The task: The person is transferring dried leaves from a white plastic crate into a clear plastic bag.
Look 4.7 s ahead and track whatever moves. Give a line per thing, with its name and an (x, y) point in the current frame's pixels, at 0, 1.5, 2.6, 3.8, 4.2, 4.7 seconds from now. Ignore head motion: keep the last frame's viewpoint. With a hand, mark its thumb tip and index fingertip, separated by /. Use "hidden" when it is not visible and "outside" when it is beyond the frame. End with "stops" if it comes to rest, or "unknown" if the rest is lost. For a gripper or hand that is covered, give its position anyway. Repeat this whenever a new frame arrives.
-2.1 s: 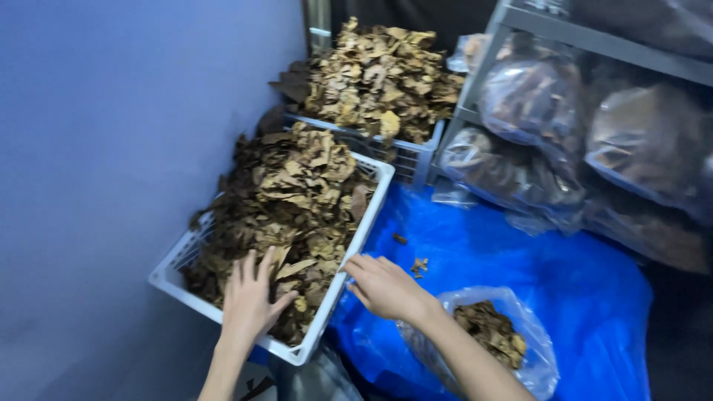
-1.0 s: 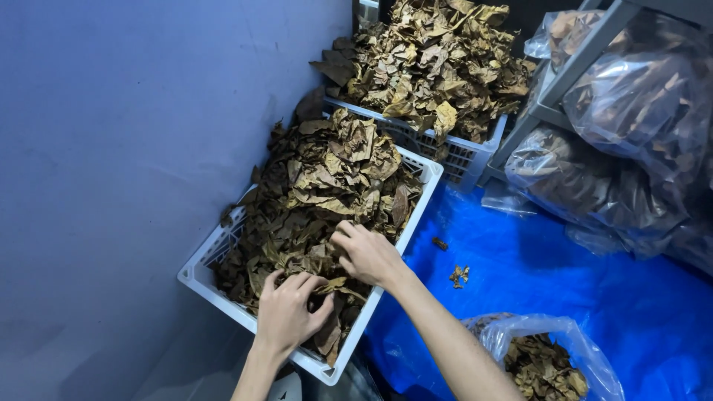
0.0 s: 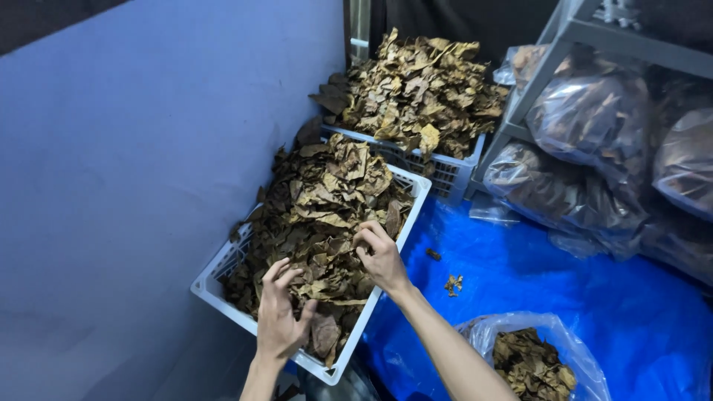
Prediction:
open clear plastic bag: (531, 360) (531, 360) (531, 360) (533, 374) (528, 373) (528, 370)
handful of dried leaves: (329, 265) (547, 361) (551, 366) hidden hidden hidden
left hand: (313, 298)/(298, 270) (527, 330)/(550, 346) (534, 324)/(546, 346) (514, 337)/(504, 311) (498, 341)/(486, 317) (497, 360)/(474, 301)
right hand: (358, 244)/(354, 245) (562, 367)/(538, 356) (576, 379)/(571, 345) (570, 335)/(553, 353) (518, 334)/(533, 372) (518, 360)/(527, 323)

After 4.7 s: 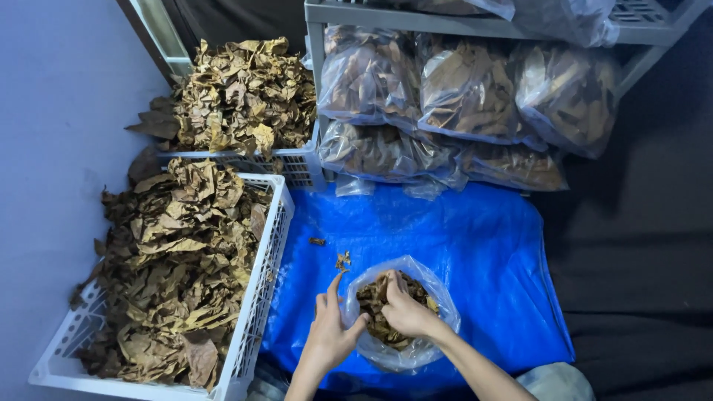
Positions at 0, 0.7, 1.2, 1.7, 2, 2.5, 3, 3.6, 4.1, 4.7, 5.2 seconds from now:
left hand: (366, 317)/(338, 274) (348, 306)/(352, 304) (351, 313)/(356, 298) (353, 308)/(345, 281) (392, 309)/(388, 291) (424, 330)/(415, 302) (420, 335)/(415, 307) (246, 323)/(245, 306) (199, 347)/(187, 327) (194, 337)/(169, 337) (190, 331)/(172, 337)
right hand: (391, 308)/(394, 274) (381, 348)/(372, 341) (366, 332)/(360, 312) (392, 330)/(360, 313) (429, 300)/(415, 277) (452, 314)/(424, 300) (439, 314)/(429, 288) (335, 294)/(335, 263) (227, 344)/(190, 306) (224, 317)/(186, 315) (218, 324)/(187, 317)

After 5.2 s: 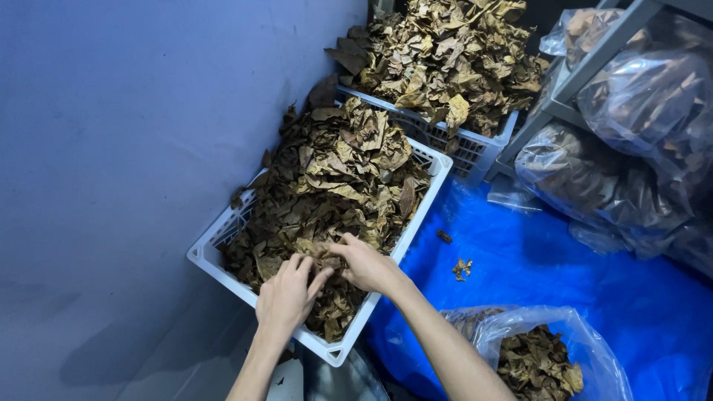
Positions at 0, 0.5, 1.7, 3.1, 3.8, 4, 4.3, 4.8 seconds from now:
handful of dried leaves: (326, 260) (335, 249) (584, 299) (571, 375) (565, 364) (564, 368) (568, 376) (601, 400)
left hand: (329, 271)/(308, 266) (306, 264)/(301, 257) (388, 259)/(407, 241) (559, 335)/(572, 322) (547, 335)/(565, 346) (548, 326)/(571, 327) (554, 327)/(574, 352) (556, 330)/(639, 345)
right hand: (351, 275)/(325, 254) (371, 254)/(344, 234) (597, 317)/(588, 287) (592, 386)/(577, 336) (589, 370)/(587, 328) (587, 371)/(574, 336) (582, 382)/(569, 347) (581, 383)/(576, 369)

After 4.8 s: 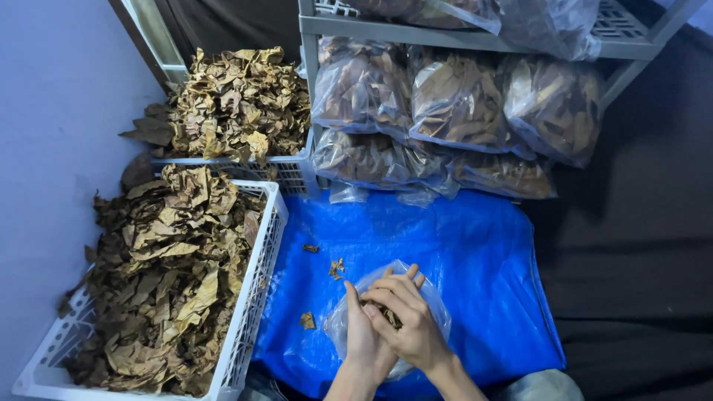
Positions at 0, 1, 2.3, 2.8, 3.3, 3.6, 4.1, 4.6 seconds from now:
left hand: (343, 282)/(395, 262) (353, 298)/(352, 278) (364, 289)/(360, 272) (339, 321)/(340, 298) (346, 324)/(354, 303) (350, 324)/(355, 302) (359, 316)/(339, 282) (409, 349)/(404, 297)
right hand: (367, 311)/(363, 303) (381, 318)/(386, 279) (375, 341)/(366, 322) (373, 324)/(356, 297) (377, 346)/(350, 322) (381, 345)/(358, 324) (397, 344)/(367, 321) (436, 332)/(421, 295)

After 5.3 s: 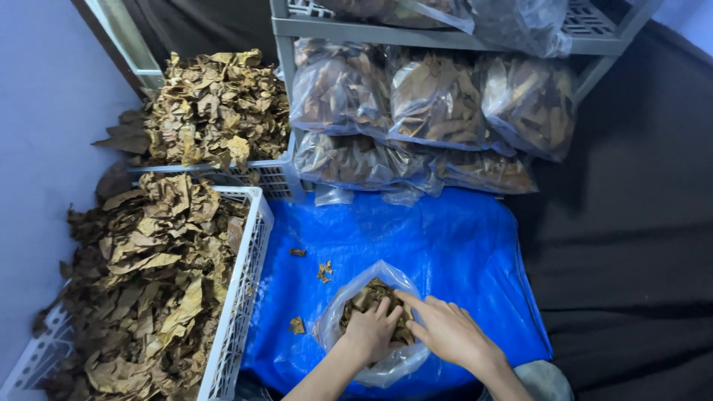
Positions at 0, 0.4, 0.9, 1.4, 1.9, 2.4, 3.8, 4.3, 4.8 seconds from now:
handful of dried leaves: hidden hidden hidden (184, 338) (170, 341) (180, 332) (237, 289) (366, 305) (377, 310)
left hand: (399, 341)/(393, 306) (328, 343)/(326, 327) (182, 377)/(167, 344) (170, 362)/(161, 345) (163, 363)/(147, 341) (142, 364)/(128, 353) (157, 353)/(159, 329) (350, 288)/(377, 274) (362, 295)/(392, 289)
right hand: (413, 325)/(400, 293) (364, 303)/(360, 268) (197, 331)/(183, 315) (224, 356)/(199, 314) (198, 334)/(172, 323) (208, 320)/(188, 310) (245, 293)/(240, 282) (368, 332)/(363, 311) (379, 319)/(371, 303)

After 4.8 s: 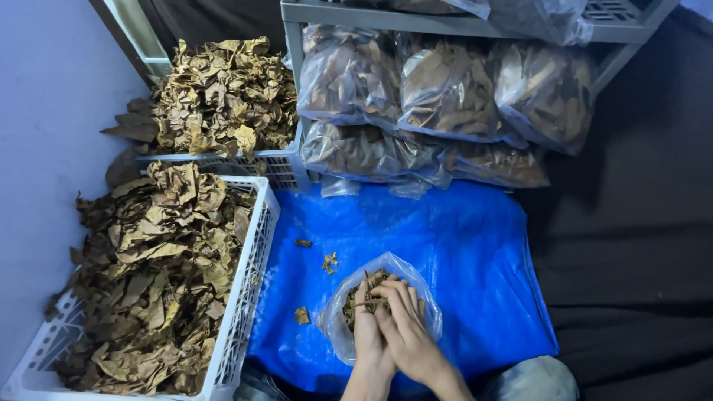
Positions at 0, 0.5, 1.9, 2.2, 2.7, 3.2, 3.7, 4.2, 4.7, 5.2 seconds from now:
left hand: (362, 285)/(392, 279) (364, 296)/(385, 288) (361, 278)/(371, 292) (393, 285)/(401, 292) (408, 324)/(417, 294) (409, 312)/(405, 288) (395, 339)/(420, 299) (411, 305)/(395, 280) (410, 317)/(399, 281) (358, 295)/(356, 274)
right hand: (379, 308)/(371, 293) (374, 305)/(371, 286) (390, 319)/(380, 296) (424, 319)/(420, 280) (438, 307)/(425, 297) (436, 311)/(420, 300) (433, 314)/(427, 292) (428, 319)/(413, 291) (429, 314)/(419, 290) (422, 308)/(417, 286)

